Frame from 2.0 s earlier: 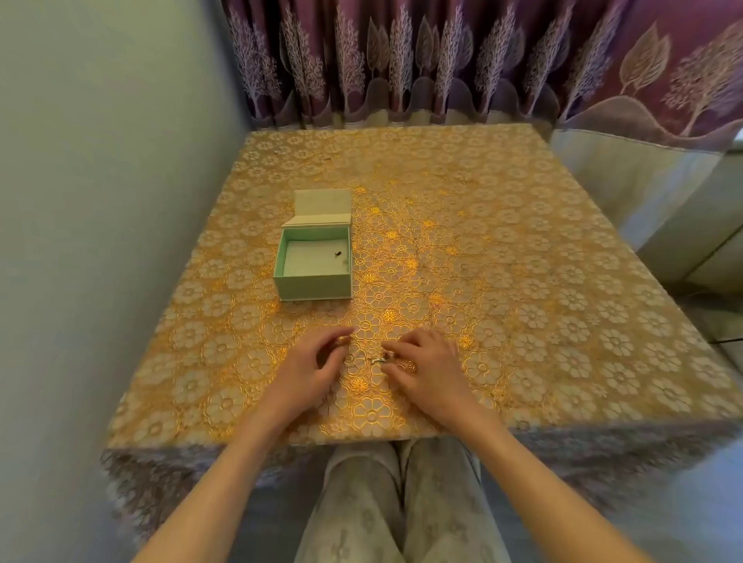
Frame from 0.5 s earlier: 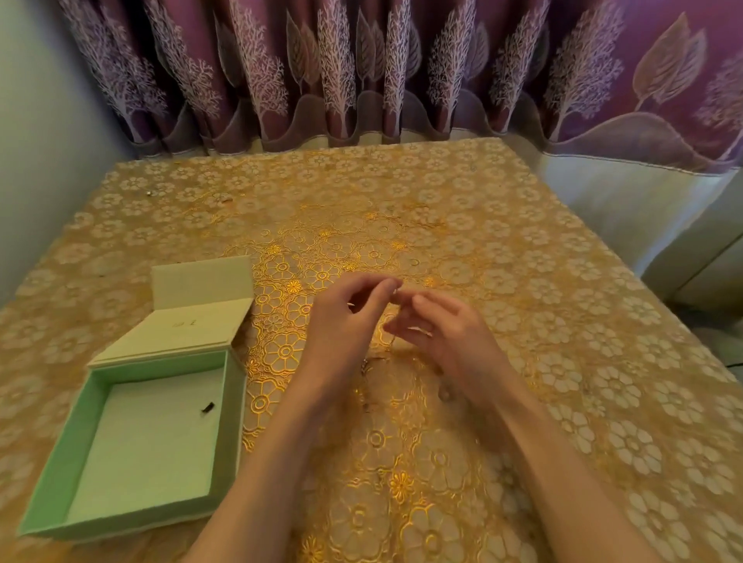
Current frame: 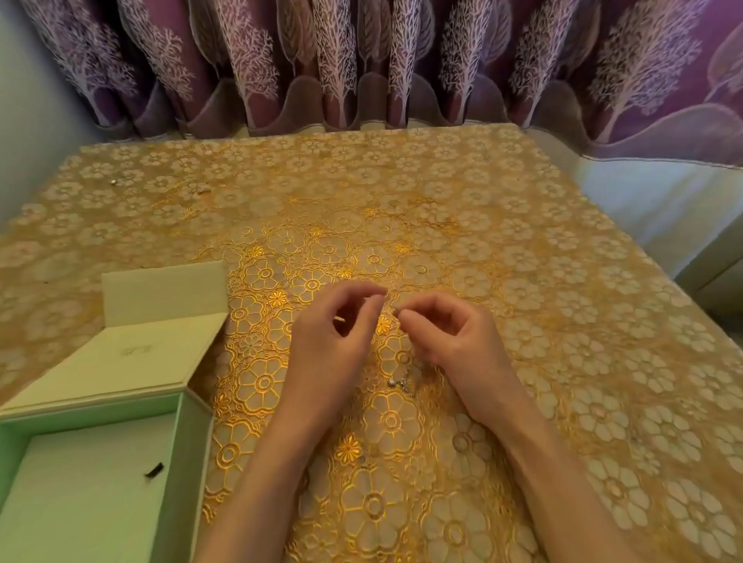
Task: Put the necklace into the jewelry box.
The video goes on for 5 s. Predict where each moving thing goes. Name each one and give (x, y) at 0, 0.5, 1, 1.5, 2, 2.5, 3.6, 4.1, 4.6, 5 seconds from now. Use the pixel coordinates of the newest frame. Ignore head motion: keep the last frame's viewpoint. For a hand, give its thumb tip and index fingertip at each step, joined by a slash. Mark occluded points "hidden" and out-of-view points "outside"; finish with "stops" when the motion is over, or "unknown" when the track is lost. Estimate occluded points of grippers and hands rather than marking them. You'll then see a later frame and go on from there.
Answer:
left hand: (380, 297)/(391, 291) (391, 299)/(394, 299) (393, 307)/(392, 306) (391, 311)/(389, 314) (394, 309)/(392, 311) (391, 307)/(389, 311) (394, 310)/(395, 312) stops

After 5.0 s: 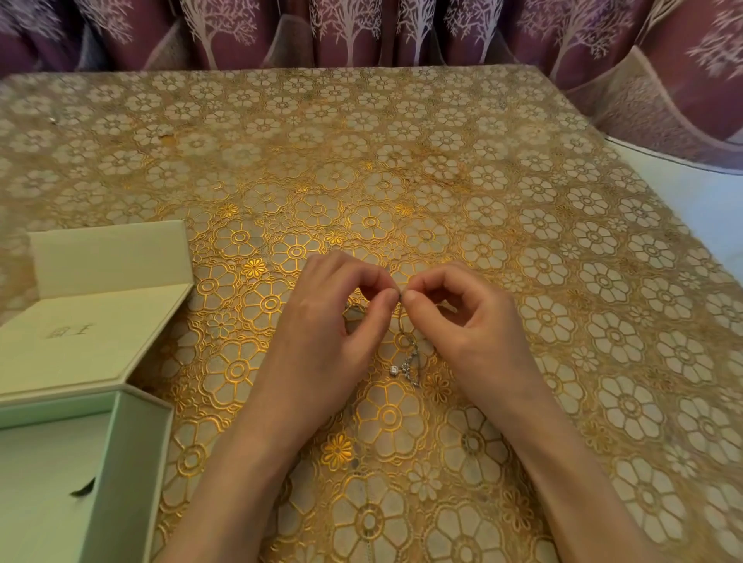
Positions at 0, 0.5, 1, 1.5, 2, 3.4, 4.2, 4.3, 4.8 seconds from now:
thin silver necklace with pendant: (407, 360) (407, 360) (407, 360) (407, 361) (405, 359) (406, 362) (404, 359) (405, 358) (396, 346)
left hand: (398, 287)/(399, 287) (398, 291)/(397, 293) (401, 291)/(395, 289) (403, 289)/(399, 288) (397, 288)/(402, 287) (408, 294)/(412, 289) (423, 296)/(420, 298) (410, 290)/(410, 298) (399, 290)/(395, 290)
right hand: (400, 297)/(401, 303) (404, 298)/(406, 304) (406, 291)/(407, 297) (416, 284)/(413, 294) (414, 288)/(411, 298) (427, 283)/(425, 290) (427, 289)/(414, 297) (427, 287)/(411, 298) (422, 274)/(409, 292)

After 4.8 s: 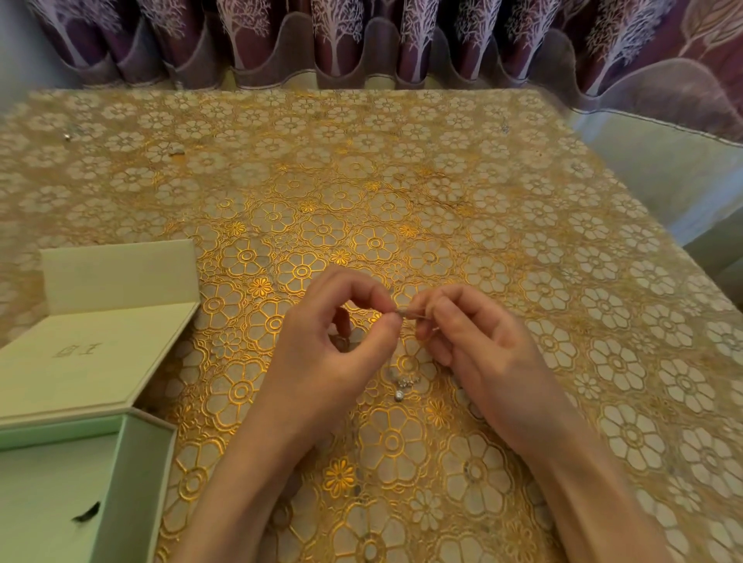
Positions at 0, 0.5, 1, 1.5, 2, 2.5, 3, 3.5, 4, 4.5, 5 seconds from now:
left hand: (404, 318)/(400, 317) (420, 325)/(422, 322) (416, 326)/(412, 329) (402, 313)/(402, 320) (401, 304)/(386, 311) (408, 296)/(386, 276) (405, 309)/(397, 266) (414, 305)/(403, 280) (384, 291)/(381, 273) (377, 286)/(373, 267) (402, 313)/(390, 271)
right hand: (427, 303)/(414, 319) (435, 305)/(418, 314) (424, 307)/(420, 324) (434, 300)/(427, 316) (422, 295)/(426, 313) (405, 313)/(409, 314) (427, 309)/(424, 308) (427, 308)/(422, 307) (418, 304)/(420, 296) (397, 324)/(399, 328) (401, 320)/(403, 327)

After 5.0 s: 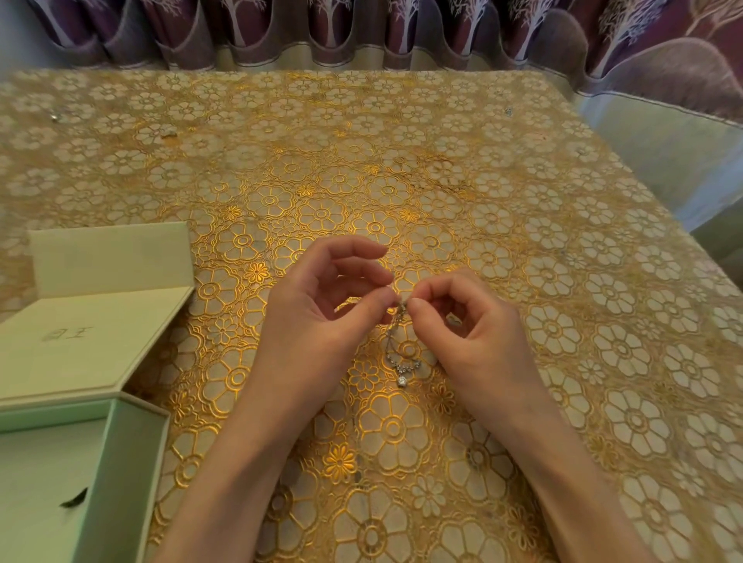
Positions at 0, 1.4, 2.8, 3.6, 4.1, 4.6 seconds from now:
left hand: (404, 296)/(391, 253) (402, 291)/(408, 300) (404, 289)/(410, 297) (419, 319)/(423, 312) (408, 318)/(407, 316) (403, 294)/(410, 295)
right hand: (403, 304)/(405, 311) (421, 296)/(415, 312) (423, 295)/(412, 312) (449, 276)/(432, 288) (444, 278)/(424, 283) (452, 267)/(445, 283)

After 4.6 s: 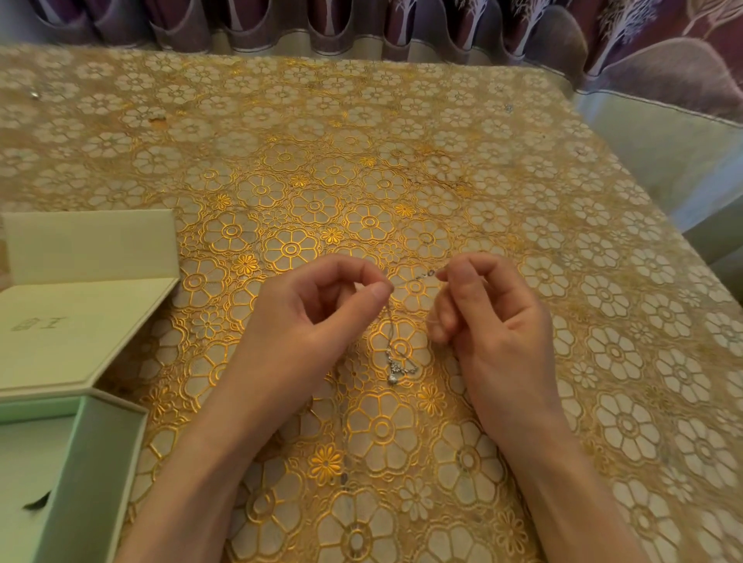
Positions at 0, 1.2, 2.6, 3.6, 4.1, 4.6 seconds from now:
thin silver necklace with pendant: (398, 353) (401, 354) (399, 353) (389, 312) (371, 316) (409, 285)
left hand: (395, 290)/(402, 291) (390, 282)/(396, 267) (412, 282)/(400, 286) (370, 257)/(371, 269) (379, 278)/(385, 285) (394, 273)/(404, 289)
right hand: (447, 263)/(439, 280) (485, 253)/(471, 263) (497, 256)/(496, 272) (532, 252)/(529, 235) (547, 248)/(535, 222) (421, 271)/(420, 245)

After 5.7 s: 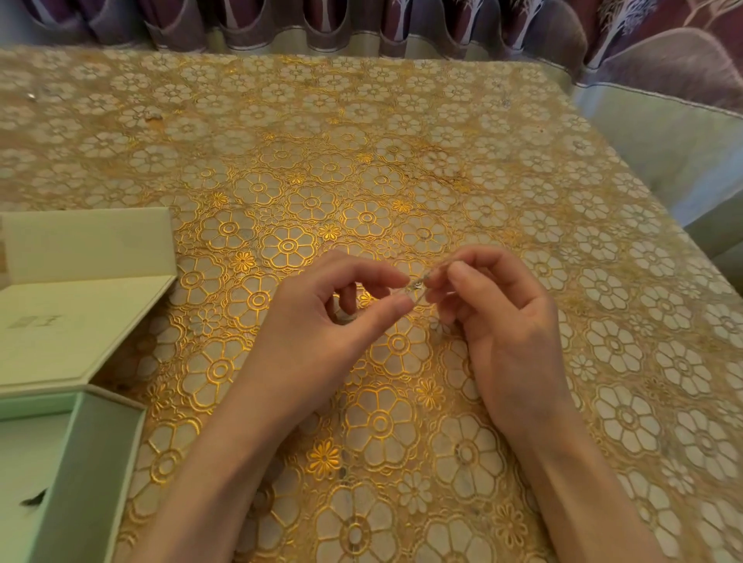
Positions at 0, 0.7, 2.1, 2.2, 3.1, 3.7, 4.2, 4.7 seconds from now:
thin silver necklace with pendant: (418, 288) (416, 287) (408, 299) (408, 299) (416, 289) (407, 283) (351, 287) (336, 282)
left hand: (417, 304)/(420, 283) (431, 297)/(422, 289) (406, 296)/(406, 302) (414, 293)/(407, 299) (417, 301)/(414, 306) (394, 273)/(394, 289) (310, 242)/(327, 269) (283, 214)/(302, 233)
right hand: (449, 269)/(444, 268) (421, 285)/(421, 287) (420, 289)/(415, 295) (429, 282)/(423, 289) (440, 267)/(437, 276) (436, 276)/(437, 283) (417, 277)/(416, 288) (401, 286)/(402, 299)

